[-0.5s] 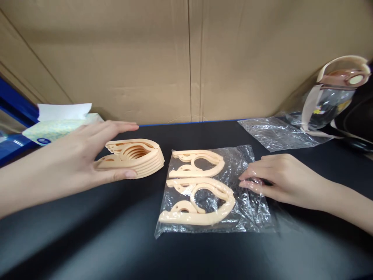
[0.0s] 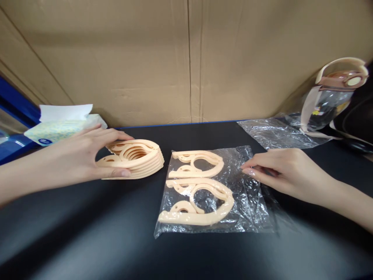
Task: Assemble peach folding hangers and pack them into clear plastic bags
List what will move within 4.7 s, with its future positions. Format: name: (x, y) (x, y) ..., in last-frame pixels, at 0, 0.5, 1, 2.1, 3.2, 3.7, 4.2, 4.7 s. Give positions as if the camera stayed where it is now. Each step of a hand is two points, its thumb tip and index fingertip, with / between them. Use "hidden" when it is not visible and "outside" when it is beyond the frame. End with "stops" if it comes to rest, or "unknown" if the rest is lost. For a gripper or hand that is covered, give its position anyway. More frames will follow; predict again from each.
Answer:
peach folding hanger: (128, 154) (137, 152) (195, 212) (214, 201) (216, 203) (211, 199) (220, 212) (274, 143)
left hand: (131, 164)/(131, 141) (142, 168)/(134, 129) (198, 232)/(190, 178) (190, 214)/(189, 166) (193, 220)/(192, 168) (186, 213)/(187, 170) (200, 226)/(202, 182) (182, 199)/(186, 161)
right hand: (247, 167)/(244, 174) (255, 156)/(247, 158) (237, 216)/(236, 209) (248, 199)/(272, 217) (251, 202)/(262, 216) (255, 190)/(239, 184) (231, 244)/(219, 195) (276, 157)/(270, 115)

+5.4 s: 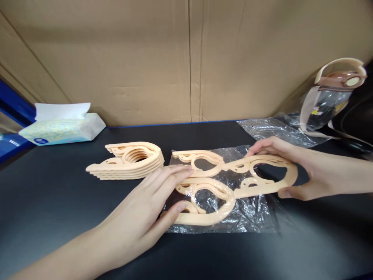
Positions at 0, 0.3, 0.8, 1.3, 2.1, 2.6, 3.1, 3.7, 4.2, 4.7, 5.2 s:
peach folding hanger: (261, 176) (237, 176) (223, 177) (208, 180) (201, 178) (200, 176) (199, 176) (206, 177) stops
left hand: (182, 198)/(197, 174) (183, 197)/(196, 171) (184, 195)/(193, 171) (183, 193)/(192, 170) (185, 194)/(197, 175) (189, 202)/(203, 184) (239, 245)/(239, 193) (268, 272)/(254, 207) (235, 227)/(251, 231) (231, 228)/(245, 231) (240, 224)/(243, 212)
right hand: (272, 186)/(249, 156) (245, 193)/(235, 158) (246, 185)/(233, 140) (234, 185)/(227, 146) (230, 181)/(221, 156) (240, 173)/(225, 146) (244, 156)/(238, 137) (251, 149)/(237, 132) (240, 190)/(226, 146) (232, 195)/(215, 158) (234, 199)/(214, 161)

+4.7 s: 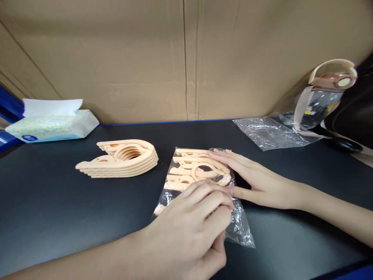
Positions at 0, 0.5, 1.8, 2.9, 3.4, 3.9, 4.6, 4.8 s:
clear plastic bag with peach hangers: (202, 192) (202, 193) (202, 188) (188, 129) (188, 131) (185, 132) stops
clear plastic bag: (274, 132) (274, 132) (274, 132) (274, 132) (278, 130) (263, 170) (222, 201) (224, 200)
left hand: (220, 225)/(234, 228) (229, 221)/(233, 210) (224, 220)/(229, 188) (201, 141)/(199, 133) (203, 142)/(203, 132) (225, 185)/(226, 156) (177, 193)/(183, 181) (190, 220)/(183, 178)
right hand: (223, 192)/(209, 156) (225, 197)/(208, 160) (226, 202)/(208, 156) (227, 172)/(219, 154) (240, 149)/(241, 133) (252, 184)/(254, 188) (240, 207)/(223, 192) (241, 200)/(227, 190)

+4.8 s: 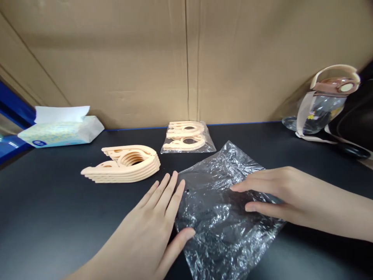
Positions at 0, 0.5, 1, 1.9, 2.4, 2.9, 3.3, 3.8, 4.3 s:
clear plastic bag: (226, 208) (225, 210) (228, 215) (230, 219) (225, 218) (227, 218) (226, 217) (223, 221) (217, 214)
left hand: (192, 228)/(186, 185) (189, 260)/(188, 190) (180, 269)/(186, 188) (177, 246)/(186, 187) (171, 253)/(186, 188) unknown
right hand: (244, 209)/(230, 197) (245, 169)/(238, 170) unknown

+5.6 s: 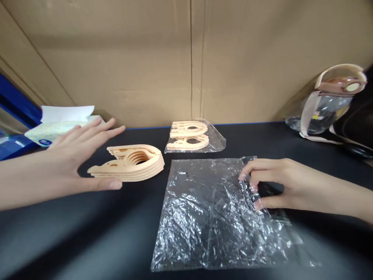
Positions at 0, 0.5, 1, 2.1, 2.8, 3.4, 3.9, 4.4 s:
peach folding hanger: (129, 159) (130, 159) (137, 159) (224, 213) (228, 201) stops
left hand: (123, 174)/(123, 129) (125, 163)/(129, 143) (134, 164)/(134, 143) (227, 232)/(212, 179) (209, 216)/(207, 173) (209, 221)/(204, 175) stops
right hand: (252, 209)/(258, 199) (252, 190)/(255, 192) (257, 170)/(261, 173) (242, 204)/(232, 173) (243, 192)/(235, 173) (243, 195)/(236, 177) (240, 198)/(235, 177) (242, 200)/(235, 179)

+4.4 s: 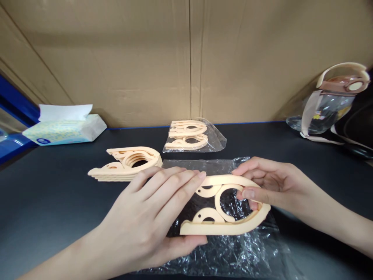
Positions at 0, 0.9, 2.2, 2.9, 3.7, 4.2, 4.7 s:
peach folding hanger: (225, 205) (224, 206) (224, 210) (237, 194) (255, 184) (233, 183) (233, 183)
left hand: (204, 225)/(202, 177) (204, 221)/(203, 180) (209, 232)/(203, 184) (201, 219)/(204, 174) (186, 199)/(202, 178) (187, 202)/(203, 180) (189, 206)/(206, 185)
right hand: (238, 202)/(232, 181) (235, 200)/(230, 181) (238, 222)/(226, 188) (250, 203)/(237, 170) (260, 197)/(240, 162) (242, 203)/(225, 160) (247, 201)/(227, 160)

